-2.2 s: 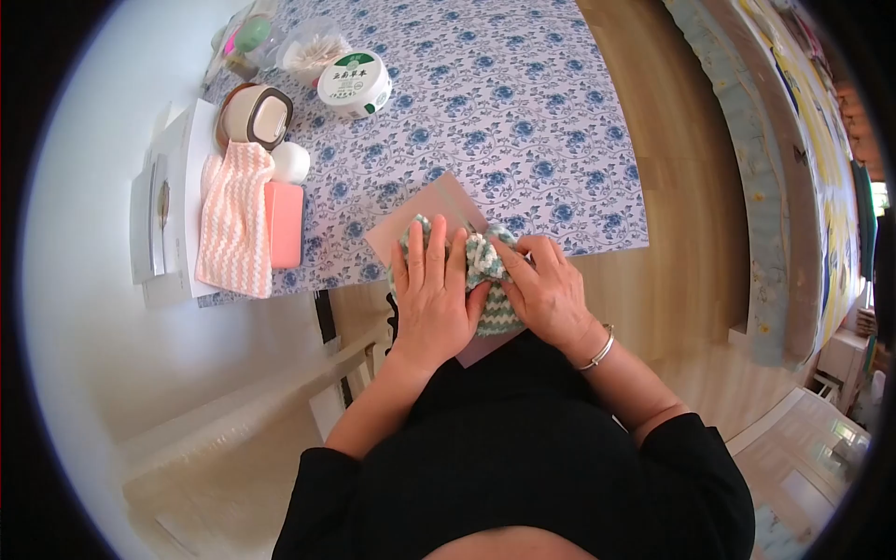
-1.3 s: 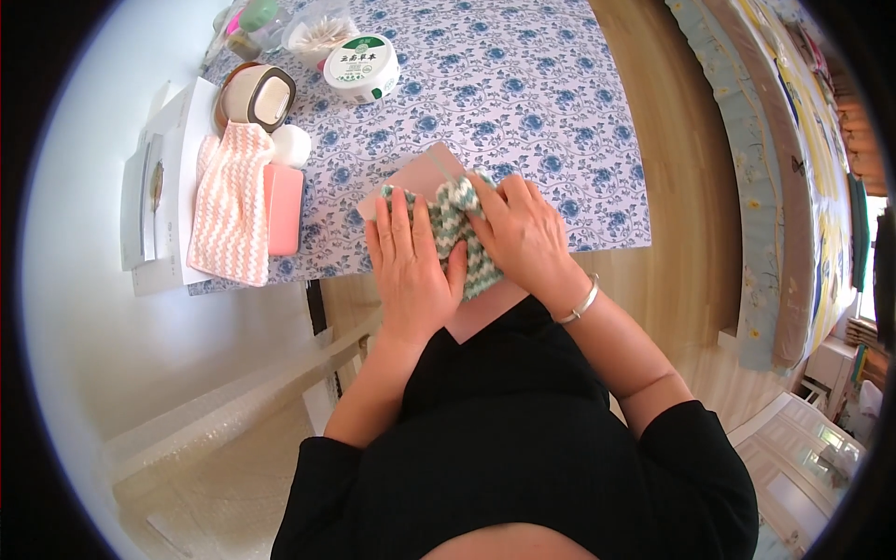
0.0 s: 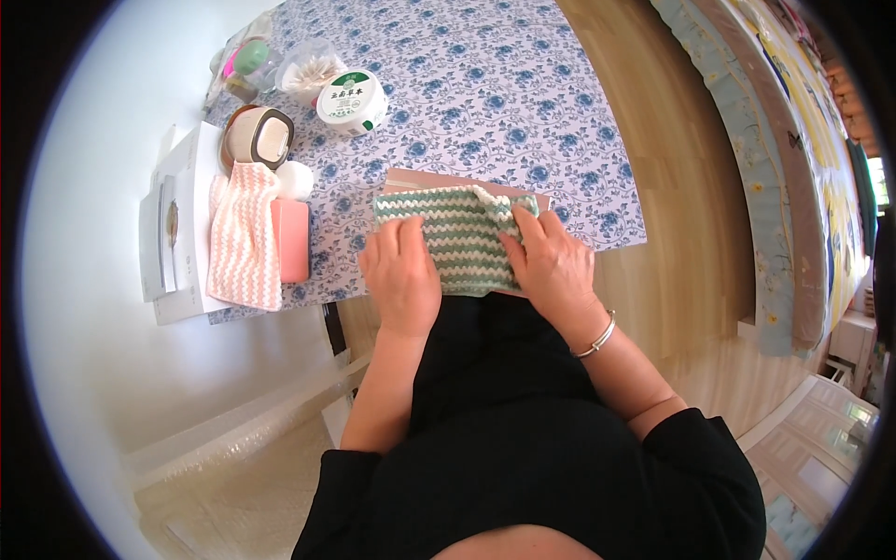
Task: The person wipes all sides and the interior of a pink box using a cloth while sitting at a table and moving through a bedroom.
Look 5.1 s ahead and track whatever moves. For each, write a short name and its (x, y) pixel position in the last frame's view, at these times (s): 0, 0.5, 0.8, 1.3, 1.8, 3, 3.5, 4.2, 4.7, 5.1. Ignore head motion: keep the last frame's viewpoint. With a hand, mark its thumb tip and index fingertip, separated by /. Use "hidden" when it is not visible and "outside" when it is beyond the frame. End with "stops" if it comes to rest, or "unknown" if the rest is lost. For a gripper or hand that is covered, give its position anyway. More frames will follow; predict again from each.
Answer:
pink box: (465, 235) (465, 231) (471, 237) (474, 241) (475, 241) (475, 239) (481, 231) (481, 237) (482, 230) (482, 228)
green and white striped cloth: (459, 239) (468, 224) (445, 238) (478, 242) (491, 248) (482, 245) (460, 234) (468, 248) (489, 230) (486, 239)
left hand: (432, 243)/(417, 214) (439, 219)/(410, 185) (439, 242)/(409, 207) (461, 260)/(434, 222) (471, 273)/(442, 236) (479, 260)/(439, 224) (462, 252)/(419, 213) (462, 259)/(427, 217) (487, 242)/(456, 200) (494, 272)/(461, 226)
right hand: (507, 238)/(518, 211) (508, 225)/(519, 197) (472, 236)/(465, 215) (514, 223)/(518, 196) (544, 232)/(544, 210) (522, 232)/(524, 208) (484, 209)/(485, 183) (497, 246)/(489, 217) (516, 226)/(517, 205) (513, 217)/(518, 199)

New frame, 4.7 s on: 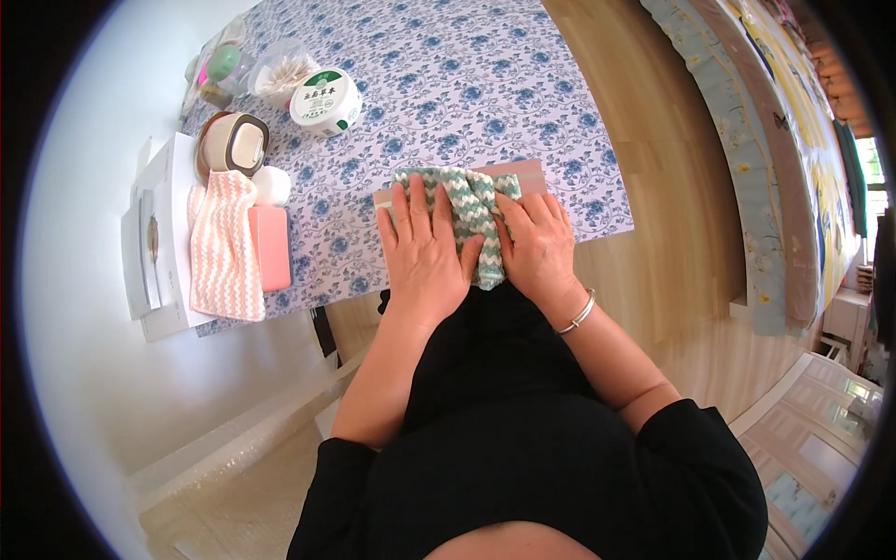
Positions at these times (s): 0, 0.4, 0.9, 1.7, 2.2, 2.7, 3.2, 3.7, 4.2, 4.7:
pink box: (465, 224) (465, 222) (464, 222) (464, 223) (463, 223) (466, 220) (463, 223) (459, 228) (441, 224) (447, 224)
green and white striped cloth: (472, 224) (469, 234) (461, 232) (468, 224) (473, 225) (482, 222) (503, 189) (491, 186) (457, 225) (408, 229)
left hand: (471, 237)/(437, 194) (479, 266)/(443, 221) (460, 255)/(420, 232) (458, 250)/(422, 212) (457, 251)/(423, 213) (438, 230)/(425, 200) (503, 225)/(496, 176) (487, 230)/(485, 204) (440, 254)/(428, 252) (374, 259)/(350, 228)
right hand: (500, 218)/(500, 197) (496, 209)/(500, 190) (498, 210)/(500, 192) (496, 192)/(497, 171) (503, 196)/(502, 175) (537, 209)/(538, 190) (519, 197)/(537, 186) (497, 191)/(517, 156) (483, 223)/(493, 217) (406, 259)/(392, 219)

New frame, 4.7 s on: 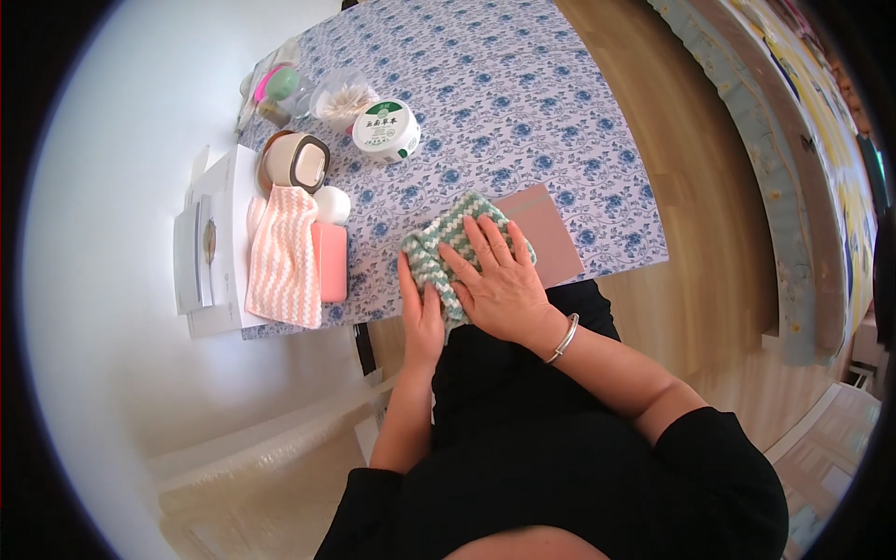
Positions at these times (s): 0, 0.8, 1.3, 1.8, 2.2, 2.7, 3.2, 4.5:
pink box: (497, 252) (500, 254) (513, 251) (535, 247) (554, 243) (544, 240) (536, 233) (506, 238)
green and white striped cloth: (461, 255) (462, 251) (478, 245) (502, 261) (564, 240) (547, 245) (537, 254) (537, 278)
left hand: (428, 281)/(405, 251) (427, 253)/(413, 222) (445, 258)/(436, 232) (466, 251)/(465, 236) (539, 235)/(525, 196) (526, 249)/(491, 214) (515, 254)/(494, 224) (502, 281)/(471, 239)
right hand: (458, 282)/(447, 245) (459, 277)/(456, 237) (485, 272)/(488, 233) (524, 272)/(522, 259) (583, 249)/(604, 222) (565, 244)/(597, 222) (556, 265)/(590, 221) (545, 268)/(576, 205)

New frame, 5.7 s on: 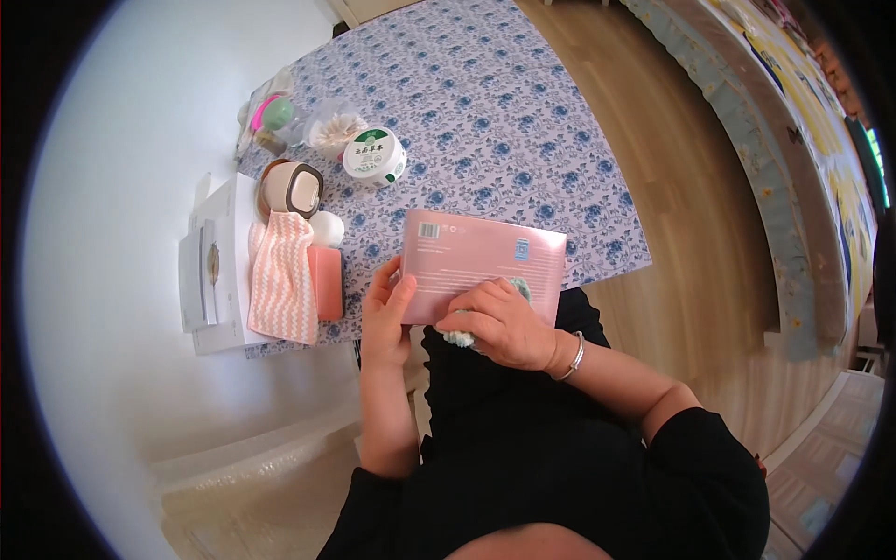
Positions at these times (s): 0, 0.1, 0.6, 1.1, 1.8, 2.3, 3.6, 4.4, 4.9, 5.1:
pink box: (482, 269) (479, 274) (492, 277) (481, 265) (494, 257) (491, 257) (490, 260) (491, 265) (493, 255) (494, 255)
green and white striped cloth: (483, 319) (478, 318) (489, 291) (516, 282) (479, 265) (498, 266) (486, 259) (490, 258) (478, 230) (479, 216)
left hand: (408, 278)/(402, 255) (416, 287)/(402, 257) (440, 296)/(415, 259) (422, 265)/(414, 236) (428, 235)/(431, 217) (441, 227)/(417, 206) (477, 270)/(443, 240) (499, 281)/(483, 242) (476, 232)/(455, 199) (465, 211)/(450, 185)
right hand: (471, 337)/(443, 329) (475, 309)/(448, 296) (474, 246)/(492, 211) (499, 295)/(484, 254) (460, 231)/(478, 197) (500, 219)/(525, 213) (497, 258)/(507, 209) (510, 263)/(499, 229) (487, 221)/(475, 195) (478, 203)/(471, 175)

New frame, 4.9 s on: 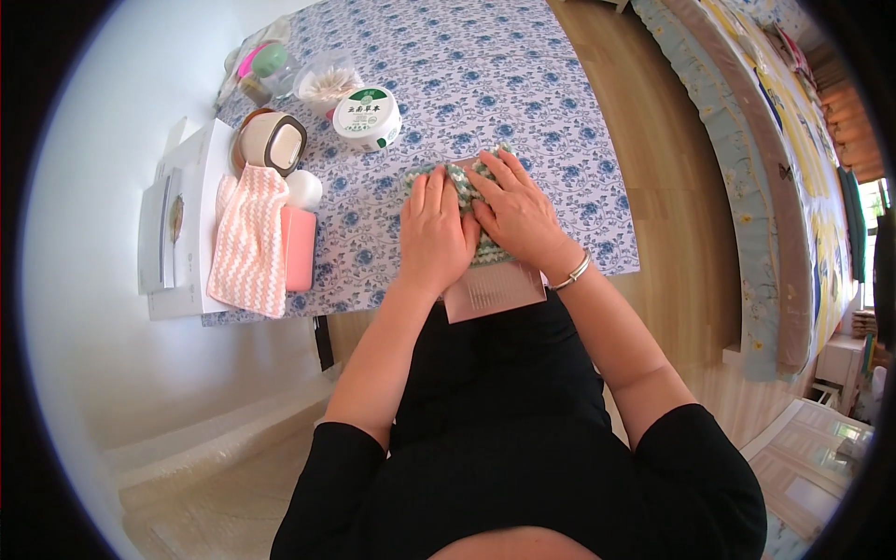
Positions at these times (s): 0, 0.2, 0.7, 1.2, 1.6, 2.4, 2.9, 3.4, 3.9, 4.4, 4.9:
pink box: (482, 239) (481, 239) (481, 241) (477, 234) (462, 209) (454, 202) (459, 203) (473, 223) (480, 231) stops
green and white striped cloth: (469, 210) (471, 196) (471, 165) (486, 256) (496, 230) (486, 209) (446, 198) (455, 214) (474, 222) (492, 244) (488, 240)
left hand: (466, 213)/(449, 175) (457, 188)/(445, 158) (462, 160)/(450, 158) (487, 261)/(484, 222) (489, 237)/(488, 212) (487, 224)/(477, 193) (420, 184)/(422, 166) (423, 214)/(401, 198) (460, 238)/(443, 201) (478, 262)/(465, 222) unknown
right hand: (479, 202)/(471, 173) (473, 182)/(469, 152) (474, 150)/(484, 143) (499, 289)/(522, 249) (512, 221)/(512, 198) (500, 218)/(503, 188) (465, 236)/(474, 209) (494, 223)/(497, 200) (493, 223)/(514, 185) (523, 248)/(531, 218) (515, 249)/(524, 218)

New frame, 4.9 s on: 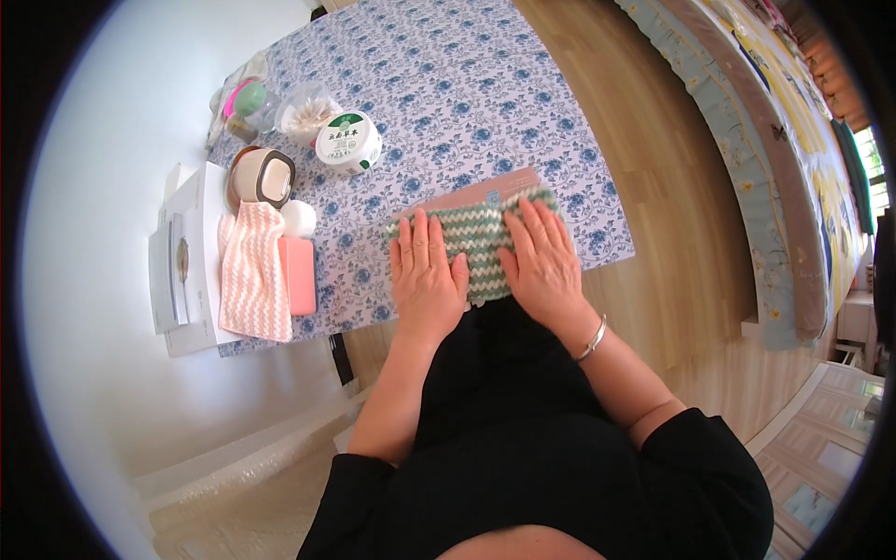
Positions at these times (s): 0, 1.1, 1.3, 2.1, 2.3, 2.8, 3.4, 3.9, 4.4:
green and white striped cloth: (477, 245) (517, 238) (515, 226) (471, 233) (457, 239) (462, 243) (452, 226) (457, 231) (468, 222)
right hand: (505, 251)/(510, 219) (555, 229)/(556, 210) (538, 180)/(534, 166) (496, 212)/(517, 178) (466, 237)/(465, 197) (483, 225)/(491, 189) (469, 208)/(481, 167) (469, 209)/(482, 167) (482, 204)/(485, 169)

